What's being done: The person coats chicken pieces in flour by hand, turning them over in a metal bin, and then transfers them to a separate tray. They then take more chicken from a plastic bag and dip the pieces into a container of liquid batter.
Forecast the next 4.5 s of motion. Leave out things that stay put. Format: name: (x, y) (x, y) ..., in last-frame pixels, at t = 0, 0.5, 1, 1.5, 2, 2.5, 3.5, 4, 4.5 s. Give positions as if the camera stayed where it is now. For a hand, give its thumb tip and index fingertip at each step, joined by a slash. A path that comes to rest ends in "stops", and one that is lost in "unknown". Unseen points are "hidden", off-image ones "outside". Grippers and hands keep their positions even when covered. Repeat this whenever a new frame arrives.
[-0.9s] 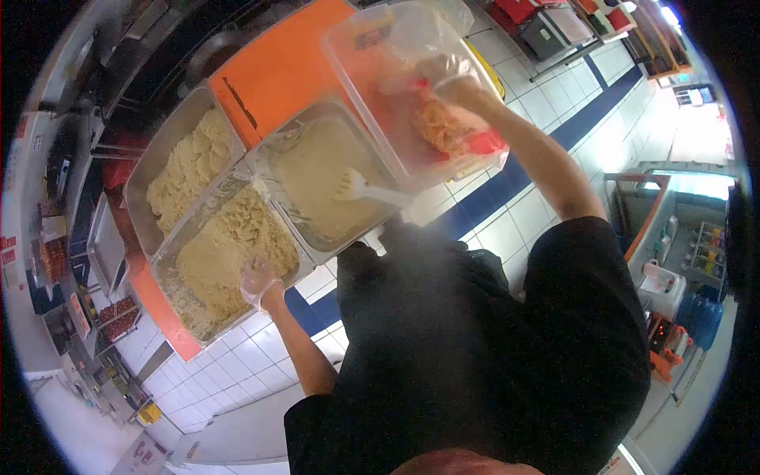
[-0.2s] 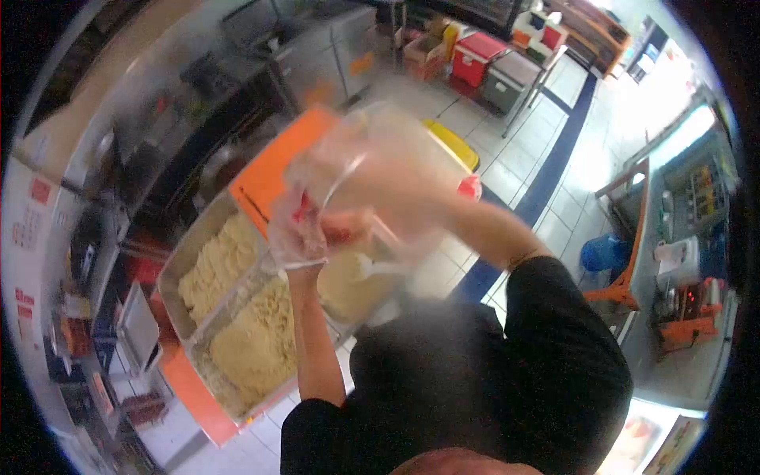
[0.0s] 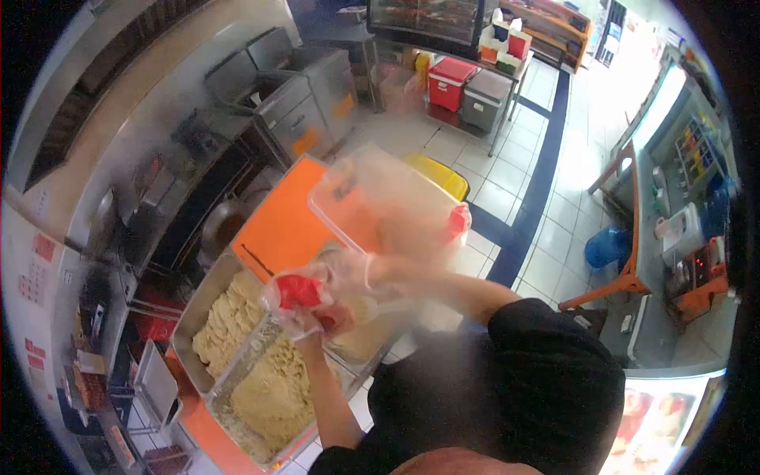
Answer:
clear plastic bag of chicken with red print: (311, 298) (330, 304) (336, 308) (338, 320) (339, 320) (331, 323) (305, 297) (313, 319) (314, 301)
left hand: (305, 299)/(283, 288) (299, 283)/(302, 278) (321, 285)/(312, 280) (304, 301)/(318, 304) (307, 309)/(314, 305) (311, 336)/(297, 322) (293, 330)/(318, 305) (272, 346)/(274, 345) (279, 333)/(284, 327)
right hand: (327, 289)/(318, 285) (338, 314)/(328, 310) (338, 318)/(343, 323) (337, 322)/(348, 330) (365, 318)/(373, 316) (357, 315)/(355, 311) (323, 306)/(303, 284) (340, 287)/(340, 270) (344, 283)/(339, 277)

